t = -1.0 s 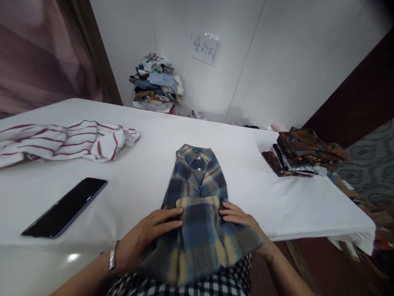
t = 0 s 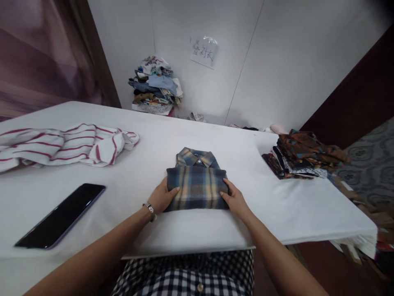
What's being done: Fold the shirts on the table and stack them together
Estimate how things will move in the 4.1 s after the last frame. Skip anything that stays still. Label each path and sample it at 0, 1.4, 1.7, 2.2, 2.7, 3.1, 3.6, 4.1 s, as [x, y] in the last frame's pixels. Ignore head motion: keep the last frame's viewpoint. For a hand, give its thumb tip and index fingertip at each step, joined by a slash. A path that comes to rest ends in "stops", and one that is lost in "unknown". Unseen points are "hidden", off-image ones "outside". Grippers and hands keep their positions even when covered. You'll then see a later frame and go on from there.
blue and yellow plaid shirt: [196, 183] [207, 130] [197, 188] stops
left hand: [178, 188]/[175, 180] [182, 140]/[180, 132] [175, 208]/[180, 202] [180, 179]/[178, 180] unknown
right hand: [220, 192]/[222, 179] [233, 148]/[244, 126] [223, 203]/[223, 180] [222, 176]/[222, 167] [223, 177]/[221, 182] [224, 187]/[224, 192] [208, 186]/[212, 166] unknown

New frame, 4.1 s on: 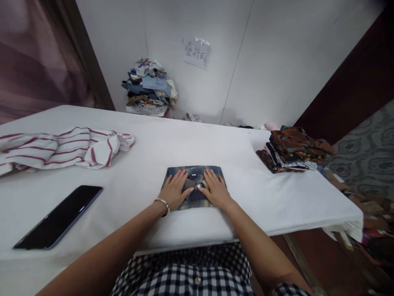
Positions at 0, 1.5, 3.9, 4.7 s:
blue and yellow plaid shirt: [195, 187] [209, 176] [311, 141] [311, 141]
left hand: [191, 187]/[190, 173] [212, 155]/[206, 152] [197, 184]/[200, 182] [175, 188]/[176, 184]

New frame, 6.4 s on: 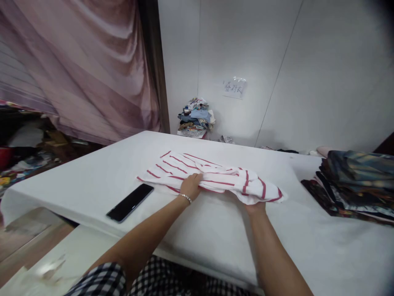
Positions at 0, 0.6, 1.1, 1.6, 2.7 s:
white shirt with red stripes: [209, 177] [248, 191] [223, 183] [219, 188] [221, 184]
left hand: [196, 187]/[203, 178] [159, 138]/[165, 130] [215, 133]/[211, 131] [202, 207]/[203, 197] [184, 193]/[191, 191]

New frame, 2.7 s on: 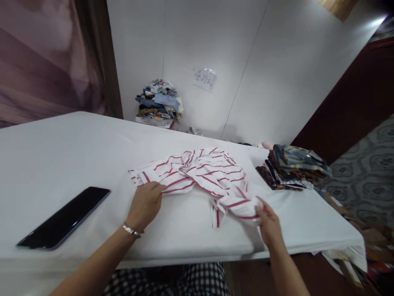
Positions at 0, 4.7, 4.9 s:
white shirt with red stripes: [203, 177] [186, 189] [189, 193]
right hand: [257, 205]/[258, 196] [267, 188]/[266, 192] [268, 190]/[268, 193]

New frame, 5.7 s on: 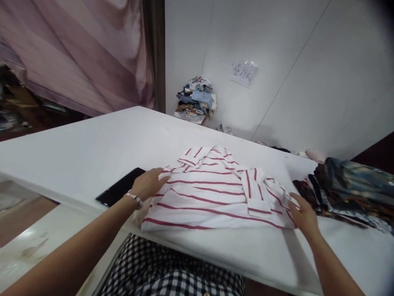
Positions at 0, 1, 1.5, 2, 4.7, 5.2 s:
white shirt with red stripes: [212, 191] [210, 182] [212, 184] [208, 182] [215, 191] [214, 193]
left hand: [169, 177]/[164, 172] [189, 172]/[186, 164] [165, 198]/[164, 195] [172, 207]/[176, 197] [172, 212]/[180, 214] [194, 164]/[192, 159]
right hand: [289, 203]/[289, 195] [262, 202]/[263, 194] [307, 225]/[303, 220] [282, 208]/[279, 202] [277, 221]/[275, 209] [253, 212]/[254, 199]

